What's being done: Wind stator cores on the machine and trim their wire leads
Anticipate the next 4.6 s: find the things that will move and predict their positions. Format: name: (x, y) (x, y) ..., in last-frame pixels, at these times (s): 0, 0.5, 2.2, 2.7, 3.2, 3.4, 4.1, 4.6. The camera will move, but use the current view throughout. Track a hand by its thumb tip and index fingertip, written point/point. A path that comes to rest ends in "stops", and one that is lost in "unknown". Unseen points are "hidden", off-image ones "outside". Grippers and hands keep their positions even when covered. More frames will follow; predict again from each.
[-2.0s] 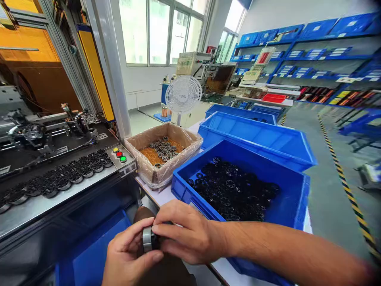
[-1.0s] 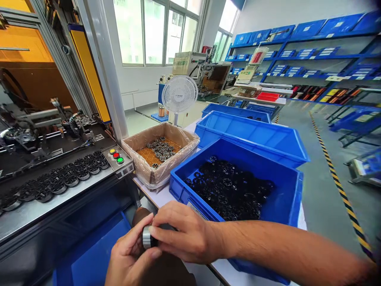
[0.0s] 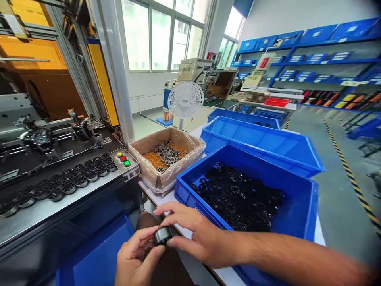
stator core with black cap: (163, 235) (210, 226) (132, 241) (36, 212) hidden hidden hidden hidden
left hand: (164, 243)/(160, 232) (162, 243)/(163, 231) (129, 249)/(128, 239) (40, 212)/(38, 211) (93, 169)/(91, 160) (151, 156)/(148, 152) (164, 164)/(163, 160) (162, 160)/(163, 150)
right hand: (170, 244)/(161, 234) (215, 231)/(205, 226) unknown

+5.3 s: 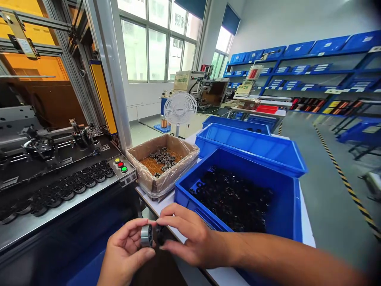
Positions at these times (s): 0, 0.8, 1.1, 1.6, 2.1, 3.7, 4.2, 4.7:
steel stator core: (146, 236) (153, 238) (154, 239) (153, 237) (153, 238) (146, 230) (143, 234) (131, 236)
black plastic end cap: (161, 234) (160, 239) (160, 239) (160, 237) (160, 240) (148, 225) (138, 237) (136, 234)
left hand: (154, 250)/(148, 222) (161, 252)/(158, 224) (162, 253)/(158, 224) (160, 251)/(156, 222) (161, 253)/(157, 225) (150, 233)/(150, 221) (149, 242)/(146, 219) (138, 242)/(139, 220)
right hand: (162, 244)/(155, 223) (163, 251)/(158, 230) (163, 254)/(158, 229) (163, 250)/(157, 228) (162, 255)/(158, 228) (182, 188)/(182, 188) (189, 210)/(194, 214) (197, 197)/(195, 201)

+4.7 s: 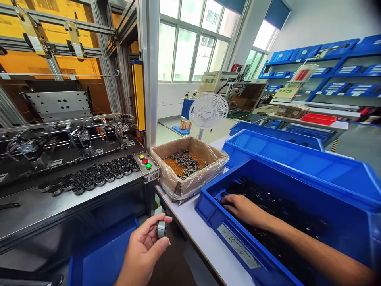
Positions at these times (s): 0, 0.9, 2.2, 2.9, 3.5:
steel stator core: (161, 230) (183, 236) (182, 239) (183, 239) (186, 245)
black plastic end cap: hidden (191, 236) (190, 243) (190, 242) (194, 249)
left hand: (169, 237)/(168, 216) (192, 252)/(186, 221) (192, 260)/(184, 226) (193, 260)/(184, 227) (195, 263)/(186, 230)
right hand: (225, 206)/(223, 210) (200, 249)/(198, 252) (201, 252)/(191, 237) (197, 255)/(191, 231) (197, 257)/(191, 235)

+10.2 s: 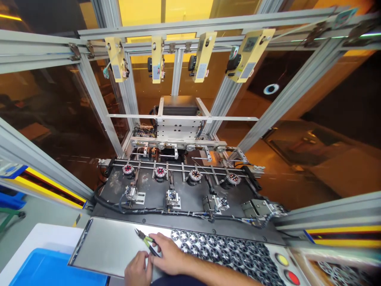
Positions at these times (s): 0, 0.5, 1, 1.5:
green-handled wire cutters: (147, 240) (105, 191) (118, 181) (120, 180)
right hand: (154, 260)/(147, 240) (97, 189)/(102, 190) (112, 181)/(116, 179) (112, 179)/(112, 177)

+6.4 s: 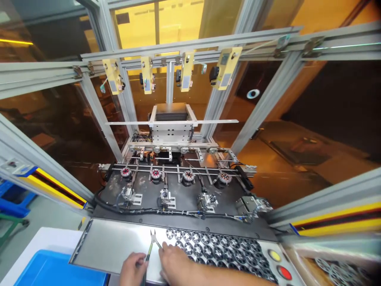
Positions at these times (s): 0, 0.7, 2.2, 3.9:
red-wire wound stator: (126, 172) (126, 174) (125, 172) (113, 241)
red-wire wound stator: (156, 173) (155, 176) (160, 186) (132, 238)
left hand: (147, 258)/(146, 256) (127, 176)/(127, 170) (126, 174)/(127, 170) (120, 241)/(112, 233)
right hand: (164, 276)/(161, 252) (156, 180)/(154, 175) (159, 192)/(157, 189) (134, 254)/(132, 240)

